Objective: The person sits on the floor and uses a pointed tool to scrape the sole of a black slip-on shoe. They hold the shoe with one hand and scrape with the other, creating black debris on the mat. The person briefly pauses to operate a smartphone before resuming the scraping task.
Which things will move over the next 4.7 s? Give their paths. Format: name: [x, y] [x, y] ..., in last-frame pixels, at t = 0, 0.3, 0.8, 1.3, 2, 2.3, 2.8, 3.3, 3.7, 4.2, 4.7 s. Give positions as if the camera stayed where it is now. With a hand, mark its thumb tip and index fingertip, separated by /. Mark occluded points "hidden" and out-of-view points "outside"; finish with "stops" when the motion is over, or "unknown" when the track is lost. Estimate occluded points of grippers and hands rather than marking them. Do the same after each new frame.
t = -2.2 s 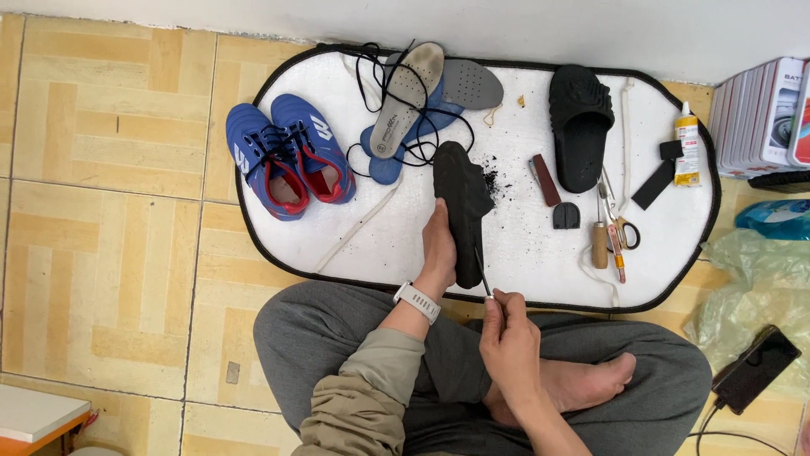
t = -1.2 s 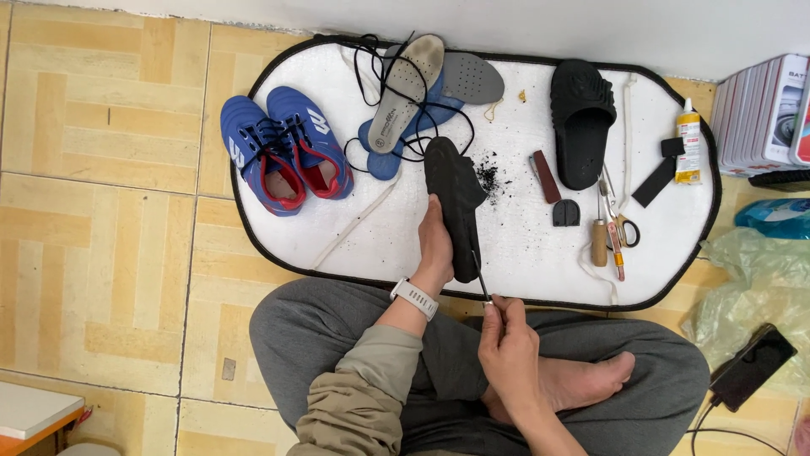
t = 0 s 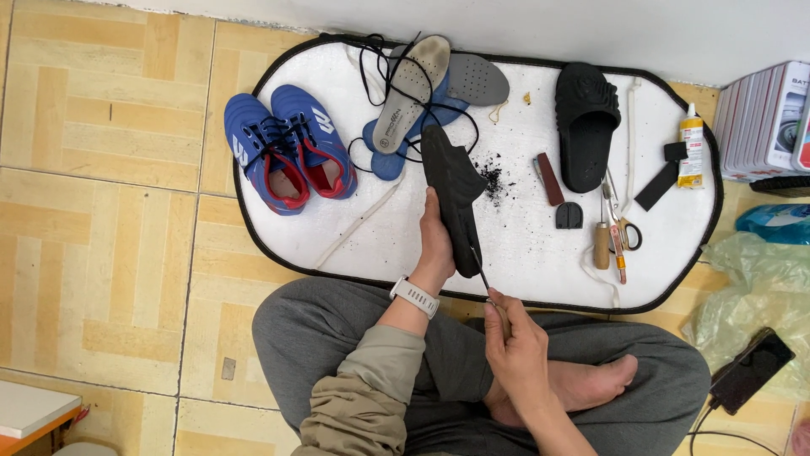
left hand: [427, 192]/[455, 191] [434, 196]/[455, 190] [433, 195]/[456, 194] [440, 200]/[460, 198] [437, 197]/[460, 199] [444, 198]/[461, 198] [439, 196]/[461, 196] [427, 191]/[449, 192] [429, 191]/[455, 190] [437, 195]/[457, 196] [437, 195]/[458, 196]

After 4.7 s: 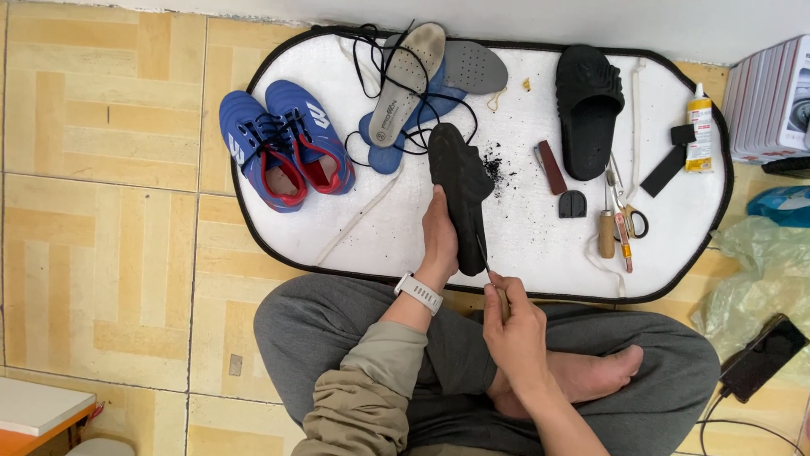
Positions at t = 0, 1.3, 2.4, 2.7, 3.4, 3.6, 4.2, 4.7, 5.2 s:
black slip-on sandal: [461, 196] [464, 200] [451, 198] [449, 198] [450, 197] [447, 194] [439, 194] [439, 193] [421, 188]
wooden-handled pointed scraping tool: [492, 280] [493, 292] [493, 286] [494, 287] [497, 286] [495, 284] [489, 274] [494, 273] [439, 270]
left hand: [434, 190]/[456, 190] [438, 195]/[460, 197] [433, 191]/[455, 191] [430, 192]/[455, 191] [433, 192]/[455, 198] [430, 191]/[453, 188] [419, 187]/[450, 199] [421, 185]/[451, 197] [409, 181]/[440, 189]
right hand: [491, 293]/[495, 284] [493, 306]/[494, 291] [491, 305]/[496, 290] [493, 308]/[498, 295] [495, 298]/[501, 292] [493, 297]/[499, 287] [486, 290]/[491, 279] [491, 289]/[493, 279] [663, 317]/[673, 299]

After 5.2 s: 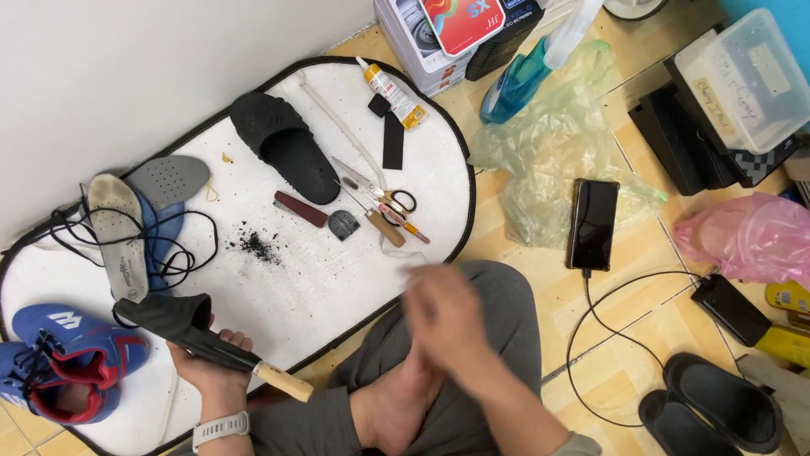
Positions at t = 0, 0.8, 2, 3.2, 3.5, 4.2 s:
black slip-on sandal: [187, 329] [184, 328] [199, 325] [197, 323] [198, 322] [206, 315]
wooden-handled pointed scraping tool: [267, 374] [267, 372] [279, 371] [279, 373] [279, 374] [287, 368]
smartphone: [592, 224] [577, 225] [577, 223] [573, 223] [573, 227] [580, 226]
right hand: [410, 294]/[403, 277] [555, 218]/[600, 205] [578, 225]/[598, 209] [580, 221]/[593, 209] [560, 243]/[590, 213] [604, 218]/[600, 207]

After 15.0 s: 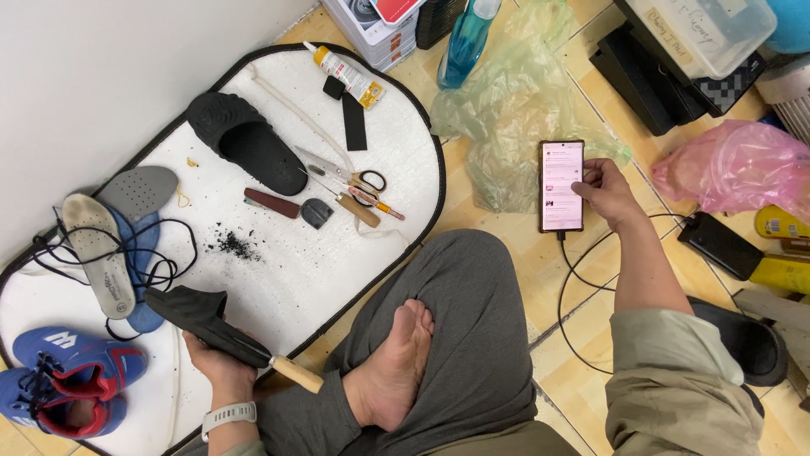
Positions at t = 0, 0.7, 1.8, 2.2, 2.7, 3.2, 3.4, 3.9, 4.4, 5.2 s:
right hand: [575, 186]/[583, 166] [574, 184]/[585, 166] [578, 197]/[584, 165] [574, 184]/[583, 166] [571, 198]/[587, 166] [564, 231]/[589, 167] [563, 206]/[592, 163] [566, 165]/[606, 155] [563, 172]/[605, 155] [556, 155]/[605, 156]

